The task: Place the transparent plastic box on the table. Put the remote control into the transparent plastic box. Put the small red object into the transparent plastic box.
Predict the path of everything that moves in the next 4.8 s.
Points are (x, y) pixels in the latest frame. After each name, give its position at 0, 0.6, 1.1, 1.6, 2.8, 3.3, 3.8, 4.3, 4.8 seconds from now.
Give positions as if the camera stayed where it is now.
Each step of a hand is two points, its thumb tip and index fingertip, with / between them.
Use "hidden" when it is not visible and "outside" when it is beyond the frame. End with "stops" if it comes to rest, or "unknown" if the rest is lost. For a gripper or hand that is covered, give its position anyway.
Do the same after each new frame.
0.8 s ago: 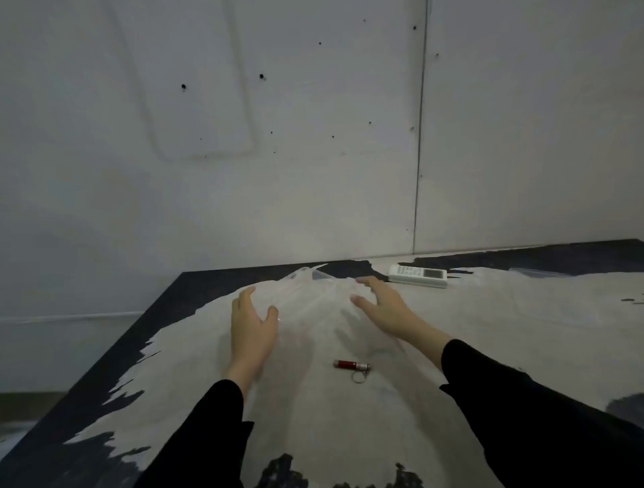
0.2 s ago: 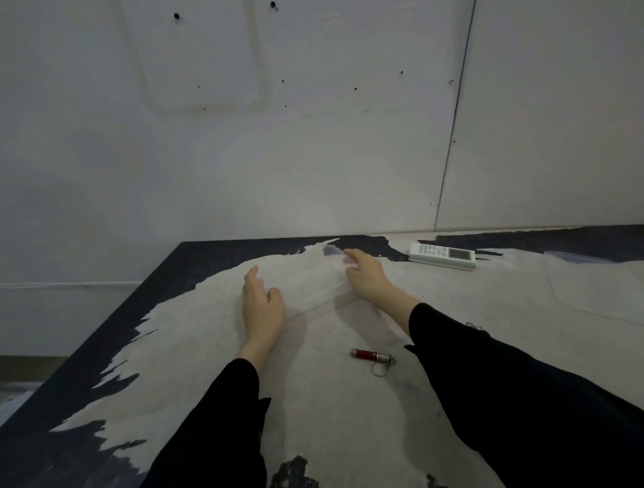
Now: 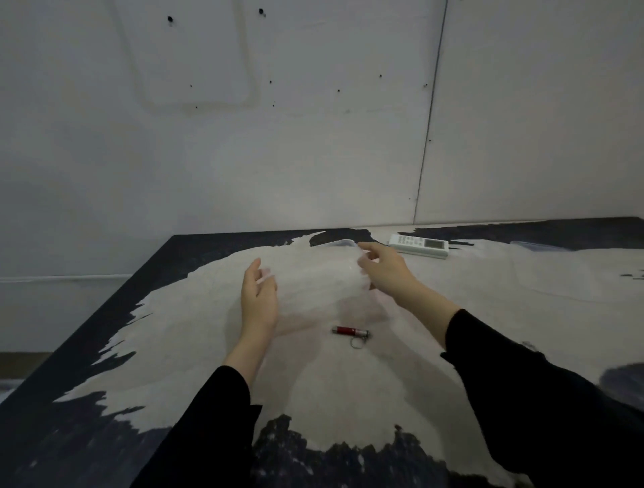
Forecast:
transparent plastic box: (317, 282) (439, 372) stops
white remote control: (419, 246) (419, 246) (419, 246) (420, 247) (439, 345) (432, 352) stops
small red keychain laser pointer: (350, 332) (350, 332) (350, 332) (350, 332) (350, 332) (348, 334) (373, 306) (423, 360) (430, 389)
left hand: (271, 279)/(261, 258) (385, 345)/(374, 314) (366, 335)/(370, 321) (330, 319)/(325, 311) (378, 340)/(380, 315) (342, 333)/(350, 313) (362, 304)/(365, 293) (410, 354)/(411, 343) (413, 370)/(411, 363)
right hand: (363, 256)/(358, 244) (502, 346)/(493, 319) (503, 321)/(493, 313) (436, 265)/(443, 245) (457, 348)/(440, 317) (450, 316)/(455, 312) (454, 307)/(450, 291) (455, 356)/(447, 351) (450, 374)/(446, 374)

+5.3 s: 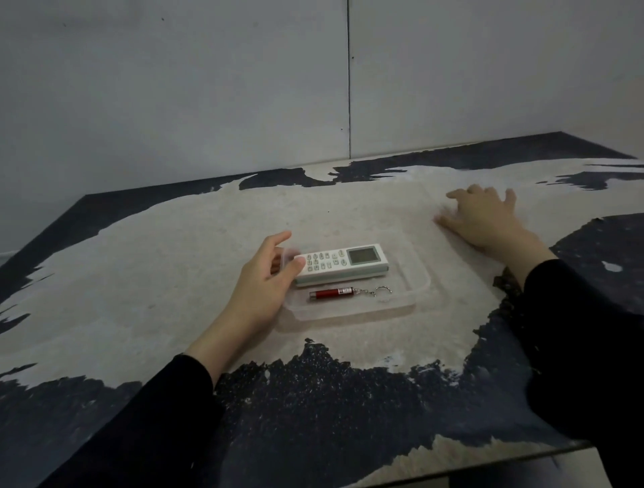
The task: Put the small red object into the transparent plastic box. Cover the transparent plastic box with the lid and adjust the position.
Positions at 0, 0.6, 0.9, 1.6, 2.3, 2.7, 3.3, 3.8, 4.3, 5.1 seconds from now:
transparent plastic box: (353, 278) (353, 278) (353, 278) (353, 278) (353, 278) (353, 278) (342, 284) (351, 284) (340, 241) (316, 169)
transparent plastic lid: (458, 187) (396, 157) (354, 254) (354, 264) (350, 266) (346, 261) (341, 266) (349, 270) (338, 227) (315, 155)
left hand: (300, 255)/(296, 229) (291, 246)/(301, 238) (278, 233)/(301, 239) (289, 262)/(293, 229) (331, 278)/(312, 237) (348, 262)/(339, 228) (331, 249)/(335, 228) (298, 269)/(284, 246) (323, 258)/(316, 238) (294, 191)/(295, 165)
right hand: (437, 213)/(452, 197) (467, 138)/(456, 145) (405, 196)/(397, 205) (372, 228)/(372, 232) (345, 260)/(361, 222) (343, 262)/(341, 230) (341, 276)/(336, 248) (402, 275)/(406, 248) (386, 248)/(380, 238) (326, 187)/(341, 159)

